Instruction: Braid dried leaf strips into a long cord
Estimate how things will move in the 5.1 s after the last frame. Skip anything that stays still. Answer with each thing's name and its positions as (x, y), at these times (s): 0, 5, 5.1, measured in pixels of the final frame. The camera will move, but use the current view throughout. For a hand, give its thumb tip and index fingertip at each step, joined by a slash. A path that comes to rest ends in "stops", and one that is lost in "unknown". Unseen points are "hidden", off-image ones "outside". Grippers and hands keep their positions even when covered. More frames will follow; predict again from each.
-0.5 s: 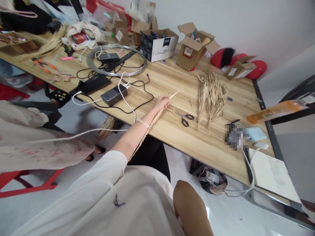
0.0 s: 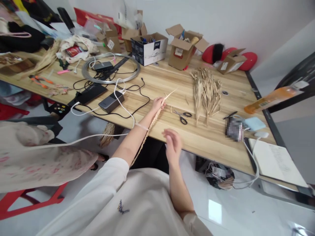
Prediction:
braided dried leaf cord: (150, 128) (151, 120) (151, 120)

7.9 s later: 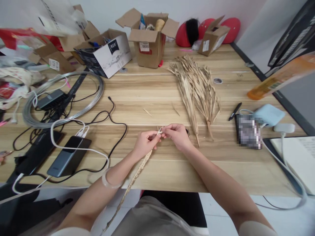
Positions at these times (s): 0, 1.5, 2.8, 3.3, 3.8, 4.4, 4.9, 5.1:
braided dried leaf cord: (135, 177) (135, 175) (133, 179) (132, 179) (134, 178) (133, 179) (130, 180) (129, 180)
left hand: (161, 136)/(163, 136) (156, 131)/(156, 130) (160, 135)/(158, 137) (161, 135)/(159, 132) (156, 132)/(156, 131) (156, 132)/(157, 132) (157, 128)/(156, 133) (157, 128)/(155, 135)
right hand: (161, 130)/(163, 131) (162, 134)/(161, 137) (160, 132)/(159, 133) (158, 135)/(160, 135) (158, 135)/(154, 134) (159, 135)/(157, 138) stops

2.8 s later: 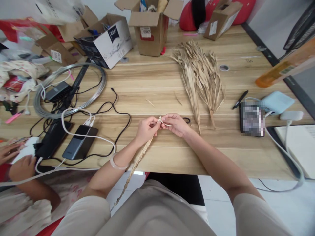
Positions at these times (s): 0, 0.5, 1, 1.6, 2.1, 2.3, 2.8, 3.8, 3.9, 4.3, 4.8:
left hand: (162, 122)/(161, 125) (163, 123)/(161, 121) (158, 120)/(158, 120) (159, 120)/(159, 121) (159, 116)/(159, 121) (159, 116)/(157, 123) (161, 117)/(161, 123) (159, 119)/(158, 124) (159, 119)/(159, 124) (160, 121)/(159, 125) (158, 122)/(159, 126)

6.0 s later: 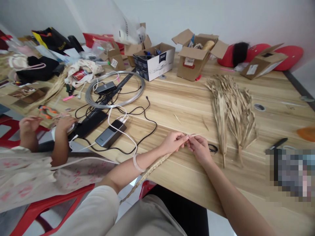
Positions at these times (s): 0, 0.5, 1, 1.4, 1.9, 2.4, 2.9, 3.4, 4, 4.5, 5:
braided dried leaf cord: (153, 168) (153, 167) (153, 168) (153, 170) (153, 170) (153, 171) (154, 176) (168, 171) (164, 174) (162, 172) (163, 166)
left hand: (189, 138)/(187, 144) (189, 138)/(186, 144) (188, 136)/(185, 143) (188, 136)/(183, 144) (188, 135)/(184, 143) (187, 135)/(183, 144) (186, 135)/(185, 147) (149, 204)/(152, 196) (130, 219)/(135, 217) (127, 218)/(130, 218) (127, 214)/(130, 212)
right hand: (188, 136)/(187, 141) (189, 136)/(188, 142) (189, 135)/(188, 141) (189, 136)/(187, 141) (189, 135)/(187, 141) (189, 136)/(188, 141) (186, 140)/(184, 144) (191, 138)/(189, 138) (194, 136)/(194, 137) (196, 136)/(194, 135) (182, 145)/(181, 140)

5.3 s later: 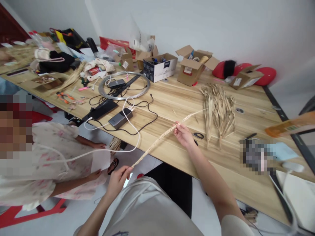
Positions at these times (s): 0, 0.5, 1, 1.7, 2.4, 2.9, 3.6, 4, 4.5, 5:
braided dried leaf cord: (161, 138) (161, 131) (167, 128) (173, 126) (169, 127) (171, 125) (173, 125) (171, 136) (168, 140) (168, 139)
left hand: (131, 168)/(130, 175) (137, 162)/(134, 169) (147, 156)/(144, 163) (141, 163)/(141, 166) (145, 164)/(146, 165) (148, 159)/(150, 161) (149, 158)/(149, 162) (138, 171)/(139, 169) (139, 174)/(139, 176) (141, 169)/(138, 174)
right hand: (176, 126)/(176, 123) (173, 120)/(172, 120) (175, 115)/(174, 119) (183, 112)/(179, 116) (174, 118)/(172, 123) (174, 118)/(170, 125) (173, 119)/(170, 127) (189, 117)/(184, 115) (184, 117)/(184, 118) (186, 117)/(185, 119)

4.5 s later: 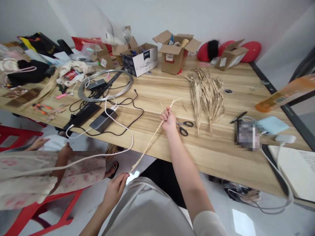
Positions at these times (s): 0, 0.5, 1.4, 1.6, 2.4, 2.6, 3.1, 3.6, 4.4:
braided dried leaf cord: (155, 134) (155, 133) (152, 129) (151, 130) (154, 127) (153, 127) (155, 124) (155, 122) (153, 117)
left hand: (128, 176)/(130, 177) (129, 170)/(129, 175) (130, 168)/(128, 177) (130, 165)/(128, 175) (135, 163)/(130, 173) (133, 162)/(130, 171) (134, 157)/(129, 167) (132, 156)/(128, 165) (136, 154)/(132, 163)
right hand: (170, 108)/(169, 109) (171, 108)/(170, 109) (167, 107)/(165, 108) (165, 107)/(164, 107) (164, 111)/(162, 114) (162, 110)/(161, 112) (158, 112)/(158, 117) (157, 112)/(155, 115) (152, 115)/(150, 123)

